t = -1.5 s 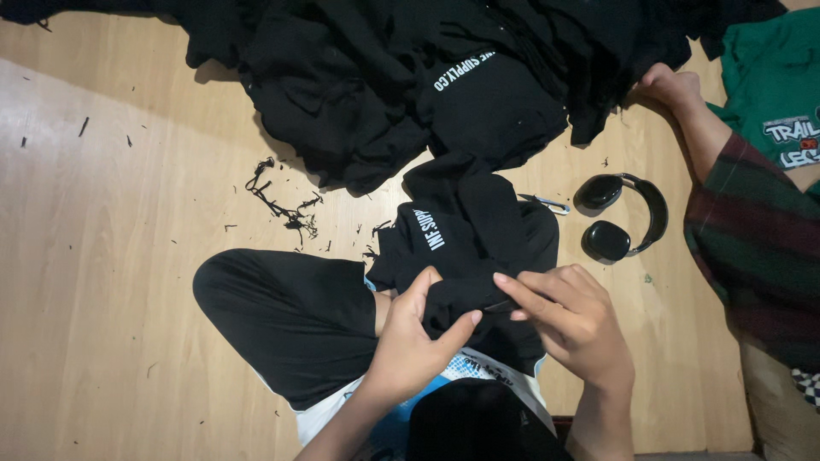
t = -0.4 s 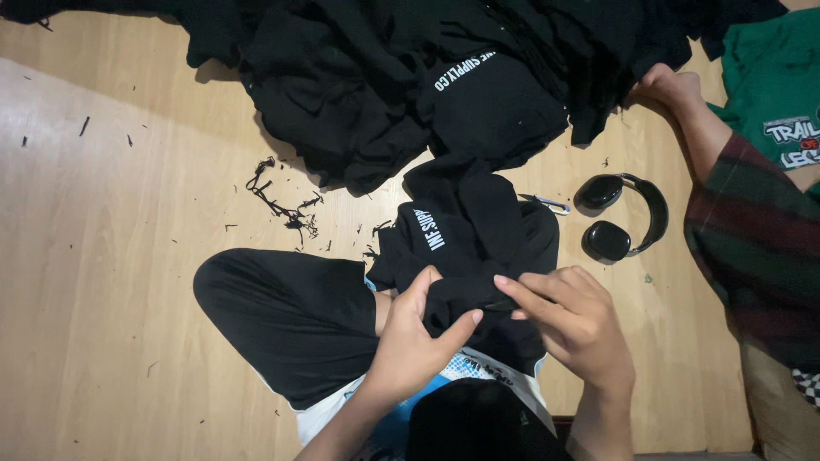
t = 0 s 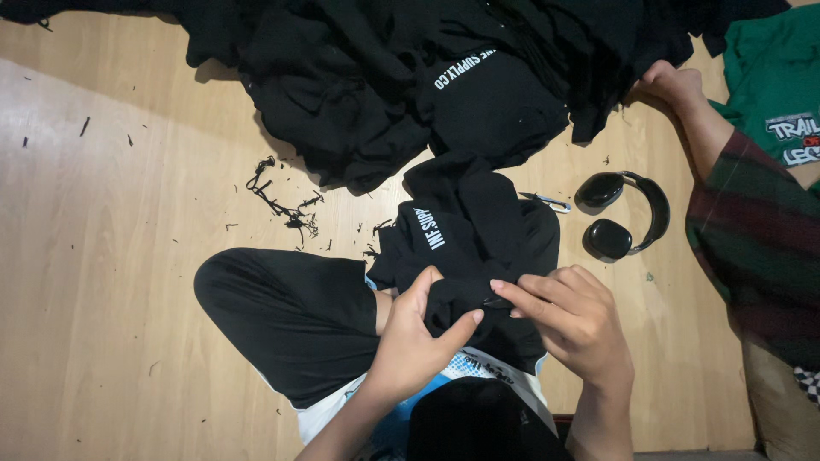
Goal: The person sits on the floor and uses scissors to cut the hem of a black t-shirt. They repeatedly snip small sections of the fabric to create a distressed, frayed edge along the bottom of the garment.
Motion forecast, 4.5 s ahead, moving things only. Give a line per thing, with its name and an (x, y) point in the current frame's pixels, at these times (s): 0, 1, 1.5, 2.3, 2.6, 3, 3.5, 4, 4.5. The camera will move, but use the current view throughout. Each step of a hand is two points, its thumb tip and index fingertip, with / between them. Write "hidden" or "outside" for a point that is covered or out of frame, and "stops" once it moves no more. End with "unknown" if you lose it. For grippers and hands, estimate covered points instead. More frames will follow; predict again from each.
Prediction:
black thread snip scissors: (502, 302) (570, 284) (560, 280) (591, 282) (577, 279) (553, 286) (499, 311) stops
left hand: (478, 312)/(462, 304) (446, 294)/(417, 295) (495, 315)/(491, 273) (467, 309)/(449, 304) (502, 327)/(447, 328) (479, 308)/(433, 308) (478, 316)/(470, 287) (481, 317)/(475, 294) (487, 315)/(472, 289)
right hand: (511, 298)/(496, 283) (546, 286)/(537, 286) (521, 277)/(513, 270) (550, 278)/(546, 272) (536, 273)/(529, 268) (532, 295)/(520, 246) (503, 305)/(495, 287) (510, 306)/(491, 290) (504, 301)/(489, 291)

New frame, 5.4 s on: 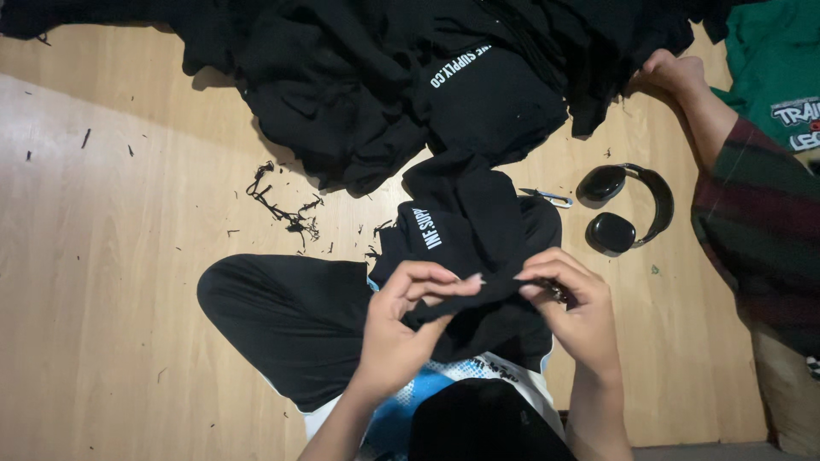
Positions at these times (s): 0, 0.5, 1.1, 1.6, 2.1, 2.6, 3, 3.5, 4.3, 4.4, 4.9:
black thread snip scissors: (559, 293) (545, 290) (551, 269) (554, 268) (541, 279) (504, 290) (503, 288) (517, 288) (502, 291) stops
left hand: (463, 303)/(454, 283) (473, 265)/(454, 276) (442, 261)/(413, 286) (481, 320)/(450, 283) (465, 285)/(440, 270) (474, 295)/(447, 283) (476, 297)/(454, 280) (475, 295)/(448, 282) (484, 297)/(452, 289) (483, 297)/(453, 289) (483, 297)/(458, 284)
right hand: (523, 284)/(520, 286) (499, 282)/(513, 269) (521, 279)/(511, 284) (523, 276)/(511, 282) (536, 296)/(526, 246) (511, 288)/(506, 271) (508, 285)/(503, 271) (518, 286)/(523, 265) (510, 292)/(510, 277) stops

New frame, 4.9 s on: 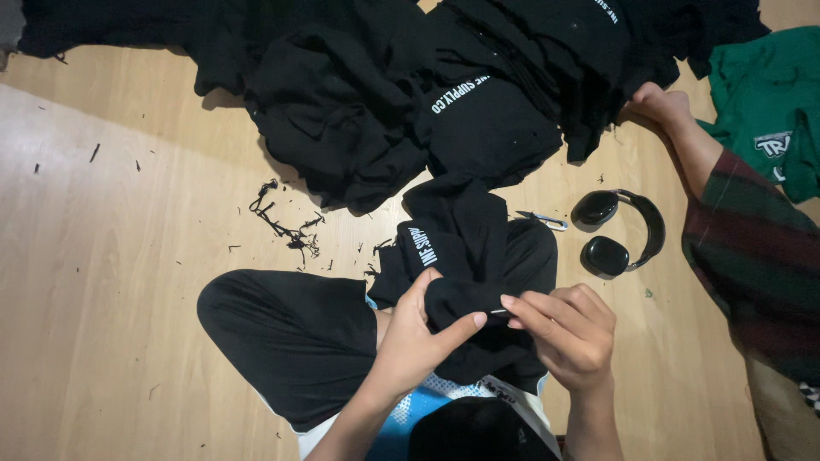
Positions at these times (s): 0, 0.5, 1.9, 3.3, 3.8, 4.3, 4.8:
black thread snip scissors: (505, 310) (539, 305) (554, 303) (535, 321) (533, 299) (524, 305) (541, 309)
left hand: (483, 315)/(459, 302) (465, 304)/(440, 290) (485, 320)/(488, 282) (490, 319)/(488, 287) (453, 292)/(459, 274) (488, 334)/(483, 313) (463, 295)/(467, 304)
right hand: (511, 309)/(507, 300) (506, 311)/(509, 296) (519, 307)/(519, 306) (500, 308)/(500, 311) (509, 305)/(512, 306) (495, 317)/(496, 318) (494, 332)/(520, 330)

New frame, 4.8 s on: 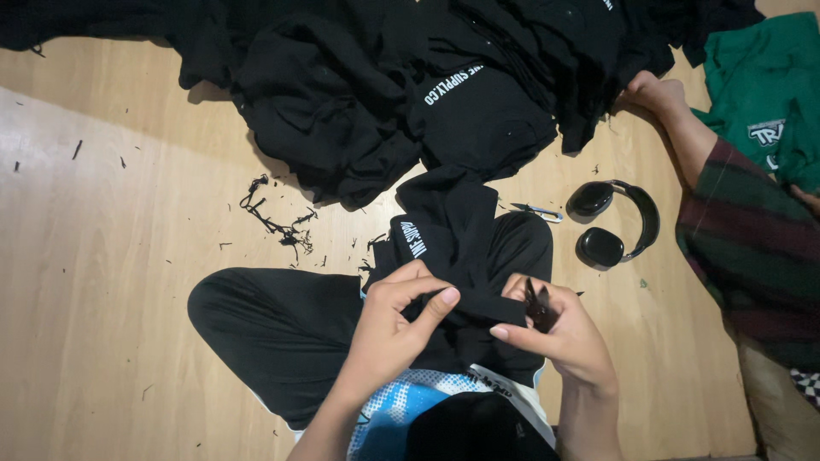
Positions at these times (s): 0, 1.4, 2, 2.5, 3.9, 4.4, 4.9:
black t-shirt with white lettering: (455, 266) (451, 270) (450, 271) (447, 271) (442, 269) (437, 275) (430, 264)
black thread snip scissors: (538, 305) (537, 304) (497, 320) (525, 324) (494, 307) (509, 309) (491, 307)
left hand: (459, 292)/(463, 301) (461, 307)/(408, 301) (462, 313)/(411, 302) (460, 309)/(412, 302) (461, 306)/(424, 298) (458, 310)/(431, 296) (458, 316)/(442, 301)
right hand: (490, 329)/(517, 326) (547, 314)/(506, 270) (499, 323)/(497, 286) (514, 327)/(520, 281) (505, 299)/(491, 285) (512, 311)/(507, 286) (497, 309)/(485, 287)

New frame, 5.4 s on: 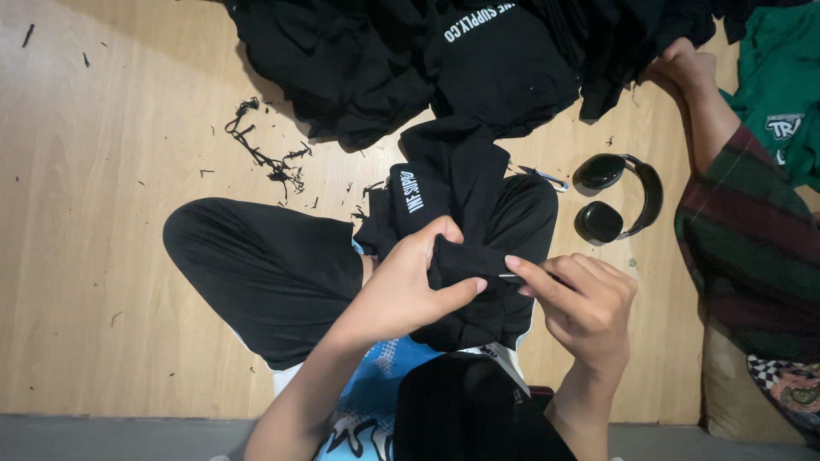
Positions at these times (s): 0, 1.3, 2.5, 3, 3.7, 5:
black t-shirt with white lettering: (454, 218) (457, 220) (458, 219) (458, 218) (459, 222) (457, 234)
black thread snip scissors: (515, 275) (534, 281) (539, 282) (504, 281) (557, 283) (494, 232)
left hand: (479, 282)/(464, 263) (476, 288)/(464, 266) (482, 290)/(475, 265) (488, 291)/(483, 265) (483, 291)/(476, 273) (416, 218)/(378, 196)
right hand: (519, 274)/(507, 261) (531, 288)/(531, 258) (535, 288)/(535, 257) (511, 284)/(509, 266) (550, 289)/(555, 252) (467, 237)/(497, 208)

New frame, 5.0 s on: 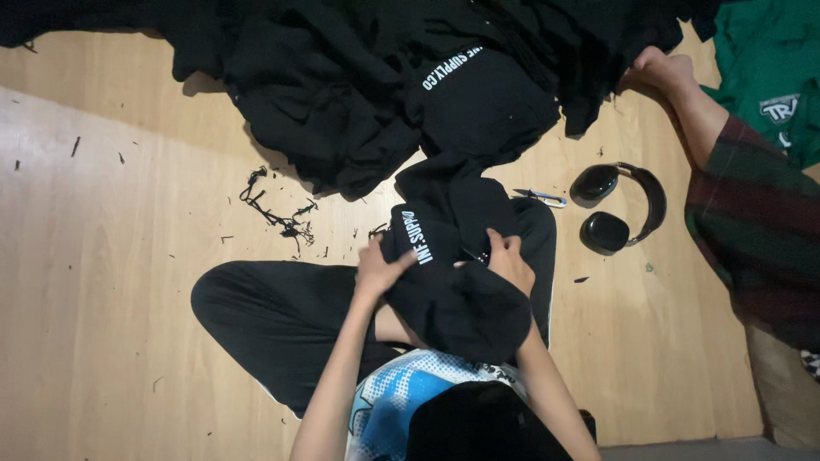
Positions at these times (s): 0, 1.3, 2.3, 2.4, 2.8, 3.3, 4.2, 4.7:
black t-shirt with white lettering: (455, 262) (441, 240) (455, 258) (457, 258) (470, 262) (461, 253) (466, 260) (466, 260)
black thread snip scissors: (488, 256) hidden hidden (506, 264) (528, 272) (508, 274) (532, 281) (541, 259)
left hand: (416, 252)/(380, 237) (509, 326)/(485, 325) (442, 248)/(434, 246) (433, 238)/(441, 247) (458, 271)/(447, 223) (470, 277)/(427, 217) (453, 263)/(449, 281) (429, 259)/(439, 289)
right hand: (462, 264)/(489, 233) (426, 282)/(449, 231) (467, 257)/(464, 256) (481, 258)/(484, 270) (493, 284)/(492, 242) (471, 276)/(464, 252) (486, 298)/(489, 256) (509, 247)/(511, 252)

